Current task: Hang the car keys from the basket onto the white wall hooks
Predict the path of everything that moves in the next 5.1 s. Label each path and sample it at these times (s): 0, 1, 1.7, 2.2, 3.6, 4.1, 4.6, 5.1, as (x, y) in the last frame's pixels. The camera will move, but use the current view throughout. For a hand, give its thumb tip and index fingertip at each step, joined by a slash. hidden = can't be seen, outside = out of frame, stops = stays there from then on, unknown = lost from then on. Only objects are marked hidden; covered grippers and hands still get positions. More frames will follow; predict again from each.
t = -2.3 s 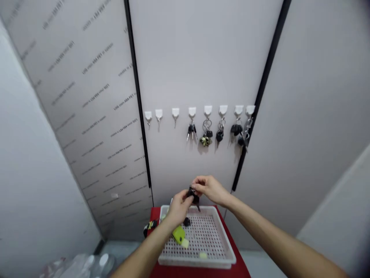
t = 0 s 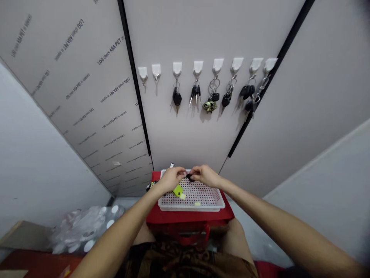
small black key bunch: (190, 177) (156, 82) (157, 92) stops
strap keychain with neon green tag: (176, 189) (176, 189) (176, 189) (171, 186) (143, 126) (148, 130) (147, 111) (147, 111)
left hand: (184, 176)/(188, 172) (152, 90)/(158, 91) (157, 152)/(159, 149) (157, 180)/(155, 192) (144, 101)/(147, 99) (147, 118)/(148, 113) (166, 113)/(147, 92) (197, 79)/(167, 24)
right hand: (192, 178)/(190, 178) (160, 73)/(156, 73) (169, 141)/(166, 141) (165, 184)/(163, 175) (137, 81)/(142, 85) (142, 101)/(144, 104) (198, 114)/(208, 86) (214, 79)/(259, 22)

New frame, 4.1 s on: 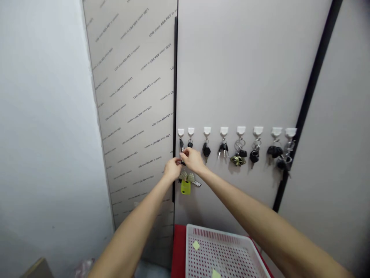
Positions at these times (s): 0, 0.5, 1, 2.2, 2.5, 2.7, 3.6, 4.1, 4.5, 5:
black oval-headed key bunch: (206, 150) (206, 150) hidden (208, 137) (210, 146) (206, 143) (231, 266) stops
small black key bunch: (190, 144) (190, 144) (190, 144) (190, 144) (190, 144) (190, 144) (190, 143) (214, 138) (221, 137) (230, 190)
strap keychain with neon green tag: (185, 179) (187, 164) (187, 164) (202, 166) (210, 239) (205, 250) (200, 254) stops
bunch of three black-capped keys: (223, 148) (223, 148) (223, 148) (223, 148) (223, 148) (223, 148) (225, 143) (228, 142) (229, 134) (239, 199)
left hand: (181, 166)/(181, 161) (202, 167)/(187, 149) (233, 152)/(213, 124) (194, 137)/(199, 139) (205, 199)/(210, 203) (201, 210)/(204, 215) (194, 145)/(194, 148) (217, 142)/(218, 144) (225, 133)/(227, 136) (236, 192)/(237, 195)
right hand: (181, 154)/(181, 155) (231, 171)/(237, 149) (247, 154)/(274, 126) (215, 127)/(211, 129) (207, 138)/(207, 141) (202, 139)/(202, 143) (229, 146)/(227, 147) (233, 136)/(231, 139) (230, 132)/(230, 134) (242, 152)/(246, 147)

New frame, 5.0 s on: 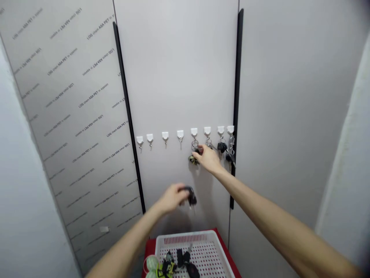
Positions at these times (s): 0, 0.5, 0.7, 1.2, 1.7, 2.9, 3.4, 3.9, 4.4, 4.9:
bunch of three black-capped keys: (192, 199) (200, 264) hidden hidden hidden hidden hidden hidden hidden hidden
keys with wheel-shaped charm: (195, 157) (203, 148) (180, 162) (200, 260) (211, 252) stops
black keys with metal clip: (209, 144) (209, 144) (209, 144) (209, 144) (217, 150) hidden hidden hidden hidden hidden
keys with long silver carabiner: (230, 154) (230, 154) (230, 154) (230, 154) hidden (234, 154) (239, 143) hidden hidden hidden
left hand: (189, 192)/(191, 195) (192, 255)/(198, 245) (190, 181)/(184, 170) (198, 235)/(200, 237) (214, 156)/(209, 155) (214, 272)/(218, 266) outside outside (195, 197)/(203, 218) (192, 172)/(201, 195)
right hand: (194, 152)/(198, 147) (199, 125)/(198, 124) (190, 135)/(190, 133) (200, 229)/(198, 229) (226, 145)/(229, 139) (233, 156)/(233, 155) (238, 135)/(237, 139) unknown

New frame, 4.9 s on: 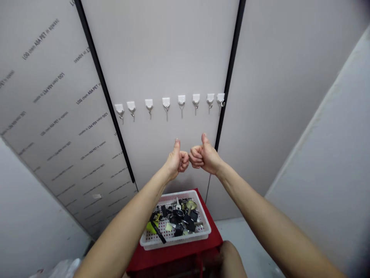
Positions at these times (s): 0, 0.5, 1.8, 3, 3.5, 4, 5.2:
keys with long silver carabiner: hidden hidden (188, 187) (224, 116) (220, 123) (217, 125) (217, 125)
left hand: (176, 140)/(184, 160) (183, 195)/(181, 201) (186, 186)/(187, 190) (205, 145)/(207, 144) (189, 166)/(191, 165) (178, 217)/(180, 209) (186, 198)/(189, 195)
right hand: (203, 134)/(202, 157) (188, 196)/(191, 199) (198, 183)/(197, 185) (225, 106)/(221, 112) (218, 127)/(216, 126) (189, 210)/(187, 206) (185, 186)/(184, 189)

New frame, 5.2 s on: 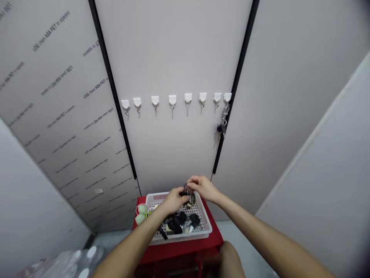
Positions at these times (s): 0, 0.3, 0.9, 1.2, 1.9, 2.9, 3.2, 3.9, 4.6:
keys with wheel-shaped charm: (189, 198) (194, 177) (214, 119) (215, 120) (214, 125) stops
bunch of wide black car keys: hidden hidden hidden hidden hidden (189, 194) (188, 195) (203, 119) (201, 118)
left hand: (189, 197)/(191, 194) (191, 173)/(194, 174) (213, 123)/(212, 113) (214, 127)/(211, 117) (181, 222)/(183, 216) (190, 196)/(191, 197) (188, 191)/(189, 192) (201, 137)/(199, 128) (179, 184)/(181, 178)
right hand: (188, 185)/(187, 188) (196, 160)/(196, 162) (221, 103)/(220, 103) (220, 107)/(219, 105) (191, 223)/(188, 220) (187, 191)/(183, 186) (189, 188)/(189, 190) (207, 110)/(205, 113) (194, 162)/(190, 158)

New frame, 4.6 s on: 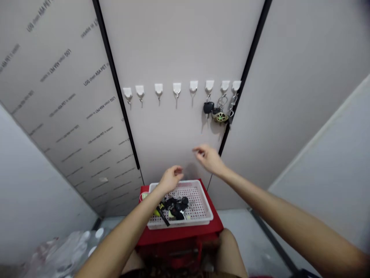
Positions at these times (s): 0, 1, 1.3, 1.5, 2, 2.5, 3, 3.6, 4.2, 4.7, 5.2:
bunch of three black-capped keys: hidden (187, 184) (192, 166) (196, 144) (195, 96) (192, 112) stops
black keys with metal clip: hidden hidden hidden hidden hidden hidden hidden (185, 188) (180, 178) (181, 182) (187, 174)
left hand: (182, 175)/(184, 169) (188, 178)/(188, 181) (191, 162)/(191, 161) (195, 145)/(195, 139) (195, 106)/(194, 96) (185, 138)/(186, 131) (176, 211)/(179, 208) (186, 192)/(189, 190) (179, 171)/(178, 173) (180, 173)/(181, 174) (178, 174)/(182, 172)
right hand: (198, 154)/(193, 150) (191, 176)/(189, 183) (196, 158)/(193, 161) (201, 132)/(199, 135) (201, 83)/(198, 85) (198, 115)/(194, 109) (184, 217)/(180, 212) (186, 179)/(187, 179) (191, 174)/(188, 171) (184, 176)/(181, 177) (185, 168)/(187, 170)

